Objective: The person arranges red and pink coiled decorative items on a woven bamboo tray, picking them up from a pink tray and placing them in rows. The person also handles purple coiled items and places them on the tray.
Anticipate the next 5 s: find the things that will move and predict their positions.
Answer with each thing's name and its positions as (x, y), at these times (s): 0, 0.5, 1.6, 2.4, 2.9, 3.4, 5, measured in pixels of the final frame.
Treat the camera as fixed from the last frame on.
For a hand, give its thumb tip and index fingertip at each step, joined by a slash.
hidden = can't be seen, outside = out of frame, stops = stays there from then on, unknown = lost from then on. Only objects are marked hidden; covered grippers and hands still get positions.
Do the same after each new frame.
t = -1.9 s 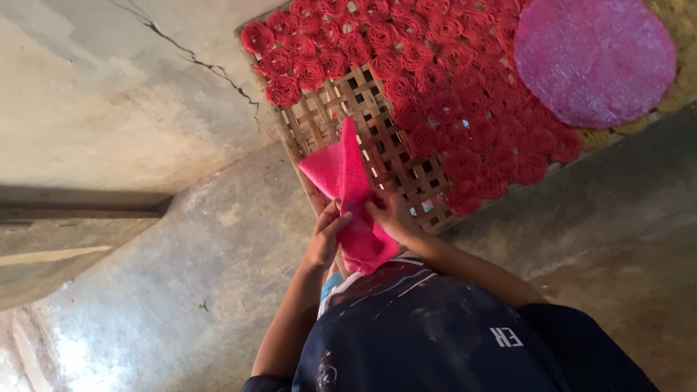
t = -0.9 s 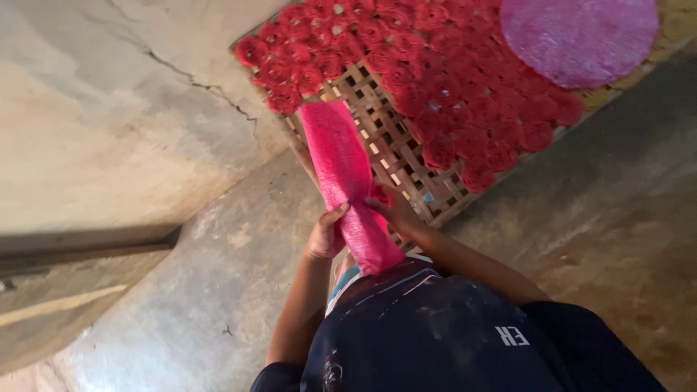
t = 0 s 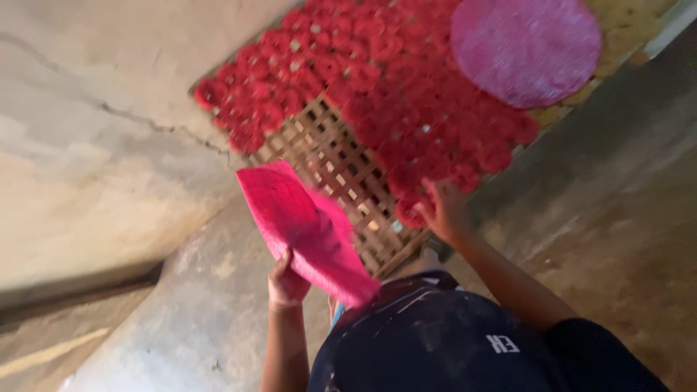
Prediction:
bright pink round plastic sheet: (305, 232) (413, 159) (616, 98) outside outside hidden hidden
red coiled cracker: (413, 209) (402, 37) stops
left hand: (287, 253)/(300, 233) (369, 148)/(357, 136) (473, 78)/(472, 68) outside outside outside outside
right hand: (415, 209)/(422, 183) (484, 127)/(477, 120) outside outside outside unknown

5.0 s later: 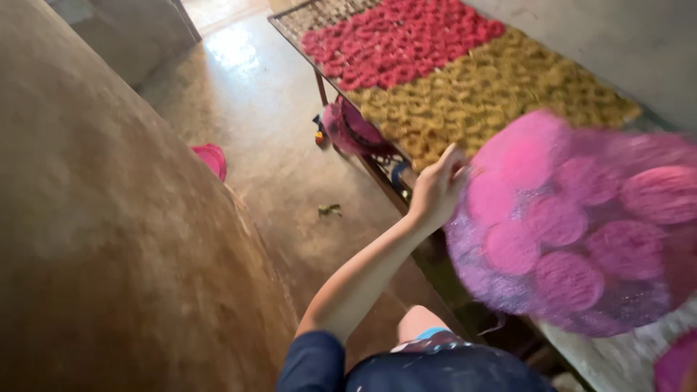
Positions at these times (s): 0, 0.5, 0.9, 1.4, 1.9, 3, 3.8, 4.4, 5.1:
purple round sheet with faded print: (577, 229) (409, 76) (359, 0) (374, 7) outside stops
pink coiled cracker: (530, 158) (384, 76) (348, 18) (375, 39) (381, 53) outside outside stops
pink coiled cracker: (588, 180) (422, 76) (381, 17) (401, 45) (397, 46) (373, 3) outside stops
pink coiled cracker: (662, 196) (453, 65) (404, 6) outside outside outside outside outside outside
pink coiled cracker: (555, 220) (407, 96) (366, 32) (382, 1) (382, 1) (382, 1) (382, 1) (382, 1) (385, 18)
pink coiled cracker: (628, 248) (445, 101) (398, 36) (403, 26) (409, 16) (409, 16) (409, 16) (415, 21) (425, 33)
pink coiled cracker: (492, 199) (370, 95) (338, 32) outside stops
pink coiled cracker: (511, 247) (382, 103) (346, 37) outside stops
pink coiled cracker: (567, 282) (419, 120) (374, 46) (388, 3) stops
left hand: (469, 170)/(465, 165) (354, 77)/(352, 76) (324, 29)/(324, 30) (356, 45)/(358, 42) (383, 64)/(384, 63) (370, 33)/(370, 29) (374, 37)/(379, 48) (355, 32)/(358, 26) (394, 83)/(407, 77)
right hand: (668, 222)/(671, 232) (476, 58)/(481, 62) (425, 2)/(427, 3) (408, 47)/(412, 39) (403, 59)/(408, 58) (387, 39)/(392, 33) (378, 40)/(383, 37) (425, 68)/(429, 65) (452, 80)/(454, 84)

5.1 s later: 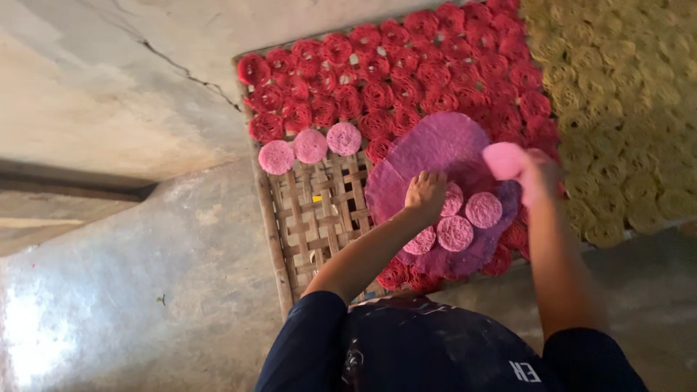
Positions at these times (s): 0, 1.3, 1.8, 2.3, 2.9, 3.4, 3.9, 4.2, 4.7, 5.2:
purple round sheet with faded print: (441, 194) (441, 194) (441, 194) (441, 194) (441, 194) (441, 194) (441, 194) (441, 194) (456, 172) (663, 306)
pink coiled cracker: (449, 199) (322, 184) stops
pink coiled cracker: (504, 160) (355, 175) stops
pink coiled cracker: (419, 238) (419, 238) (395, 261) (312, 180) (284, 184) stops
pink coiled cracker: (454, 233) (454, 233) (454, 233) (453, 230) (451, 227) (412, 245) (298, 224) (314, 229) stops
pink coiled cracker: (484, 209) (484, 209) (484, 209) (484, 209) (468, 203) (488, 214) (342, 184) (363, 179) (357, 182) hidden
left hand: (438, 199)/(443, 176) (334, 170)/(325, 158) (377, 236)/(385, 241) (308, 174)/(303, 158) (435, 221)/(437, 207) (388, 232)/(386, 221) (320, 210)/(319, 201) (325, 212)/(325, 203) (350, 180)/(343, 167) (322, 160)/(315, 151)
right hand: (517, 151)/(518, 150) (411, 198)/(411, 185) (404, 255)/(404, 240) (438, 217)/(438, 205) (462, 209)/(475, 192) (486, 220)/(489, 211) (356, 203)/(349, 195) (462, 194)/(470, 181) (510, 190)/(520, 189) (692, 355)/outside

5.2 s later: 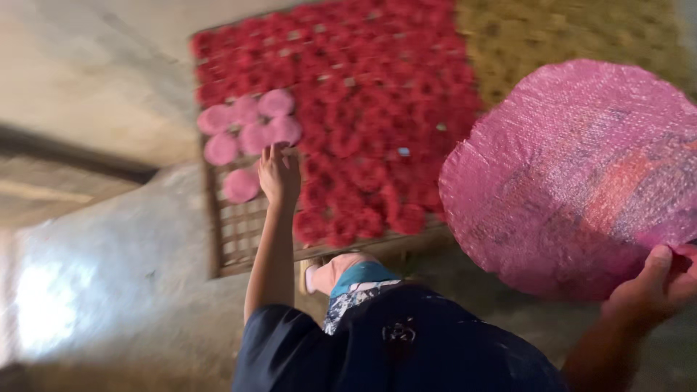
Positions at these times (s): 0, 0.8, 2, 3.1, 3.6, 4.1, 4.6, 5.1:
purple round sheet with faded print: (577, 180) outside outside outside outside hidden outside hidden
left hand: (299, 155)/(291, 148) outside outside outside outside outside outside outside
right hand: (654, 255)/(668, 247) outside outside outside outside outside outside outside

